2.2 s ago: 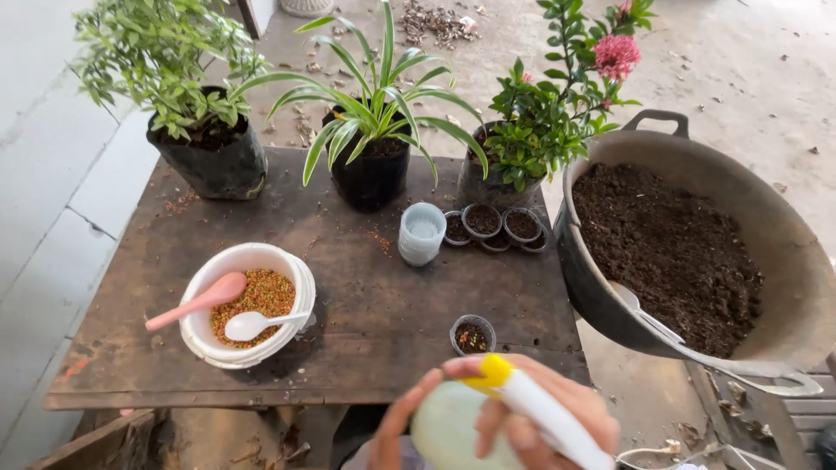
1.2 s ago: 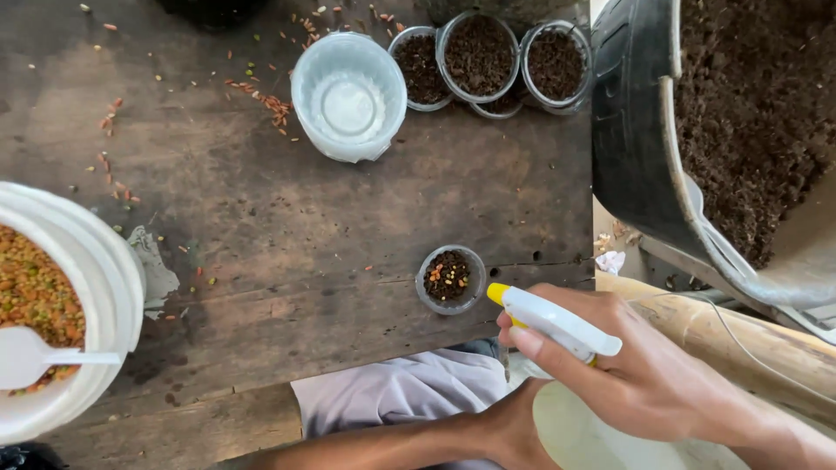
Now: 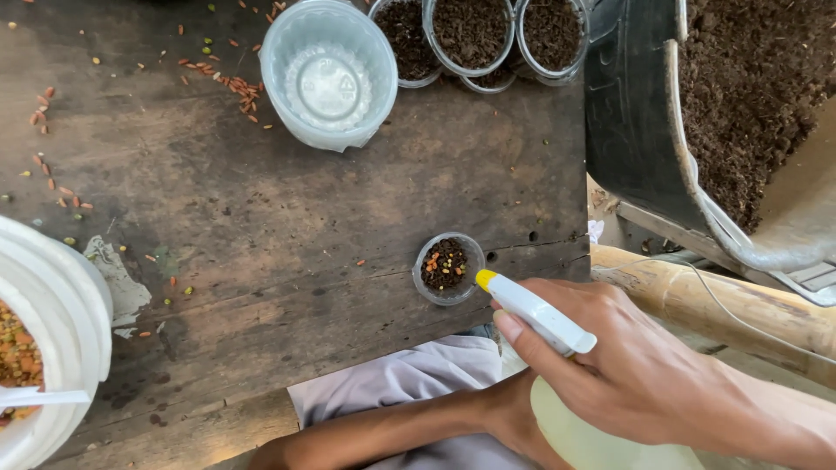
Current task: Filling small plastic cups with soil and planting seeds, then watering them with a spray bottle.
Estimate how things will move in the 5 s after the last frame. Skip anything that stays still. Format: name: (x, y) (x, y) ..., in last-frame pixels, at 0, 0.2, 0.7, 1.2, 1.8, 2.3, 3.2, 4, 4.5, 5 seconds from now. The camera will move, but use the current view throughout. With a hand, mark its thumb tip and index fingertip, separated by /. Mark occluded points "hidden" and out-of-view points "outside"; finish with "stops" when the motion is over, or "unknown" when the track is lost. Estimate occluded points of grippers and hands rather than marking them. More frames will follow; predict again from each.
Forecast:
pale green spray bottle with white and yellow nozzle: (581, 405) (583, 408) (587, 407) (582, 412) (585, 408) (564, 376) (292, 231) (168, 249) stops
small clear plastic cup with soil and seeds: (448, 268) (448, 268) (448, 268) (448, 268) (448, 268) (448, 268) hidden (454, 280) (651, 218) (742, 156)
soil-stained white spoon: (705, 198) (705, 198) (705, 198) (705, 198) (705, 198) (705, 198) (705, 198) (705, 198) (719, 179) (711, 164)
left hand: (588, 466)/(594, 392) outside/(590, 394) (573, 462)/(585, 385) outside/(591, 404) (577, 463)/(586, 383) outside/(546, 376) (350, 379)/(196, 416) (487, 283)/(449, 238) (675, 249)/(680, 156) (773, 191)/(774, 90)
right hand: (504, 321)/(546, 351) (503, 322)/(537, 351) (502, 323)/(522, 350) (493, 332)/(537, 361) (513, 326)/(553, 356) (591, 464)/(550, 468) unknown

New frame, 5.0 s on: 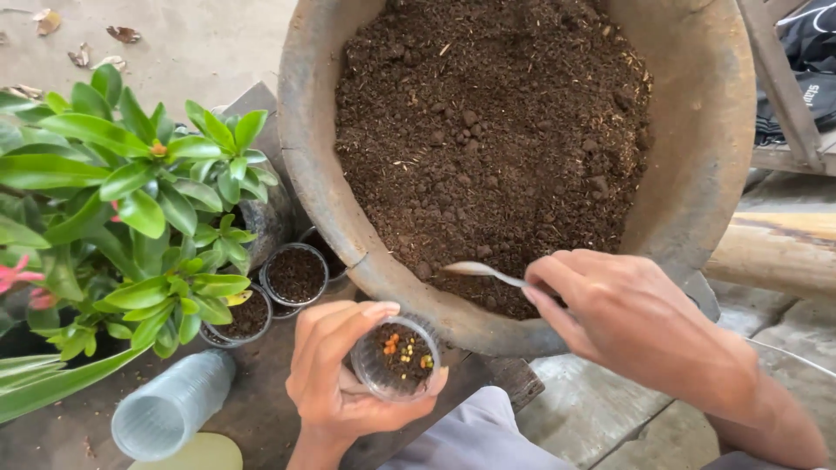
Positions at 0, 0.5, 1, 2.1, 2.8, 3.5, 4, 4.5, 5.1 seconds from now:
small clear plastic cup with soil and seeds: (395, 358) (433, 324) (419, 345) (395, 313) (385, 298) (392, 306) (379, 320) (348, 453) (319, 433)
soil-stained white spoon: (489, 272) (420, 156) (417, 213) (416, 200) (438, 227) (404, 300) (405, 334) outside (334, 455)
left hand: (445, 360)/(382, 313) (483, 327)/(421, 284) (448, 341)/(398, 299) (424, 312)/(373, 277) (411, 296)/(350, 271) (413, 314)/(358, 280) (400, 335)/(346, 298) outside/(310, 451) (341, 460)/(277, 430)
right hand: (527, 296)/(534, 286) (446, 174)/(465, 183) (444, 215)/(445, 209) (452, 201)/(434, 190) (489, 229)/(474, 216) (498, 348)/(451, 296) (474, 376)/(446, 338) outside outside

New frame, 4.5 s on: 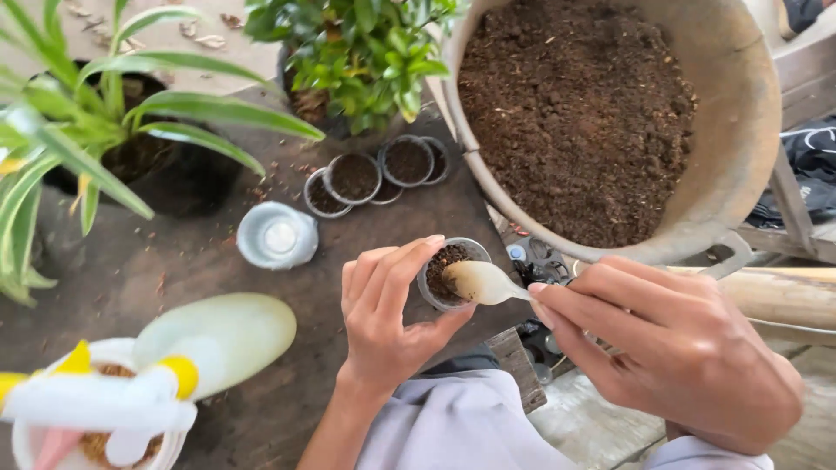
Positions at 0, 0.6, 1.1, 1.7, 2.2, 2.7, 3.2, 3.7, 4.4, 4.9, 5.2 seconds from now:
small clear plastic cup with soil and seeds: (453, 274) (428, 254) (466, 176) (523, 198) (518, 190) (518, 186) (520, 196) (514, 200) (516, 200) (511, 202) (510, 214)
soil-stained white spoon: (494, 285) (458, 244) (545, 136) (539, 113) (505, 107) (533, 86) (566, 152) (552, 159) (543, 172) (534, 97) (508, 123)
left hand: (475, 292)/(436, 250) (454, 270)/(410, 230) (493, 193)/(447, 155) (548, 208)/(503, 173) (540, 198)/(498, 171) (542, 191)/(497, 163) (554, 186)/(501, 175) (541, 174)/(516, 164) (559, 201)/(517, 173) (555, 185)/(515, 167) (565, 211)/(514, 182)
right hand: (545, 311)/(551, 297) (503, 263)/(503, 245) (596, 150)/(590, 125) (560, 115)/(575, 132) (524, 115)/(534, 121) (561, 86)/(551, 81) (607, 163)/(602, 144) (634, 170)/(597, 156) (595, 182)/(586, 157) (556, 105)/(563, 106) (545, 136)/(531, 126)

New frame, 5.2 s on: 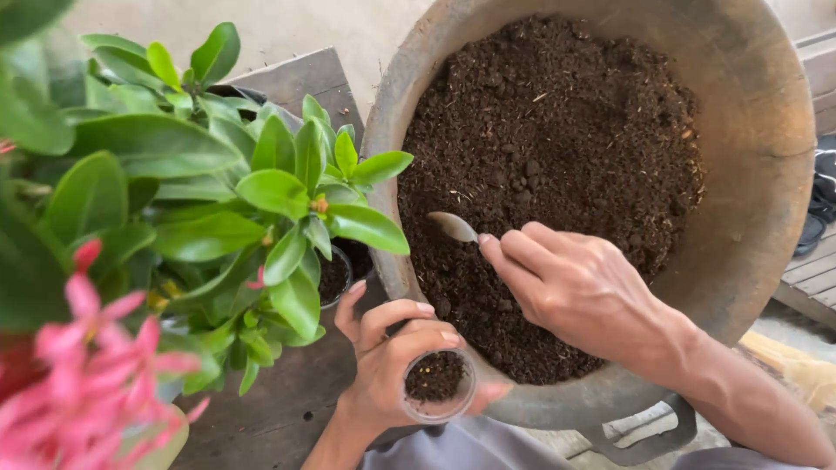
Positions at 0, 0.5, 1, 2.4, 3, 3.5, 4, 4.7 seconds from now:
small clear plastic cup with soil and seeds: (436, 384) (450, 375) (455, 379) (451, 393) (447, 380) (455, 372) (455, 360) (454, 363)
soil-stained white spoon: (461, 230) (490, 248) (500, 386) (523, 390) (452, 216) (482, 239) (535, 295) (495, 405)
left hand: (505, 382)/(448, 343) (500, 391)/(444, 342) (511, 382)/(437, 352) (506, 389)/(436, 340) (505, 410)/(451, 344) (507, 396)/(460, 331) (510, 366)/(450, 325) (499, 380)/(452, 322)
right hand: (504, 262)/(489, 241) (525, 260)/(516, 248) (559, 407)/(552, 390) (580, 409)/(582, 389) (497, 235)/(486, 218) (512, 248)/(506, 241) (591, 310)/(582, 290) (591, 464)/(545, 416)

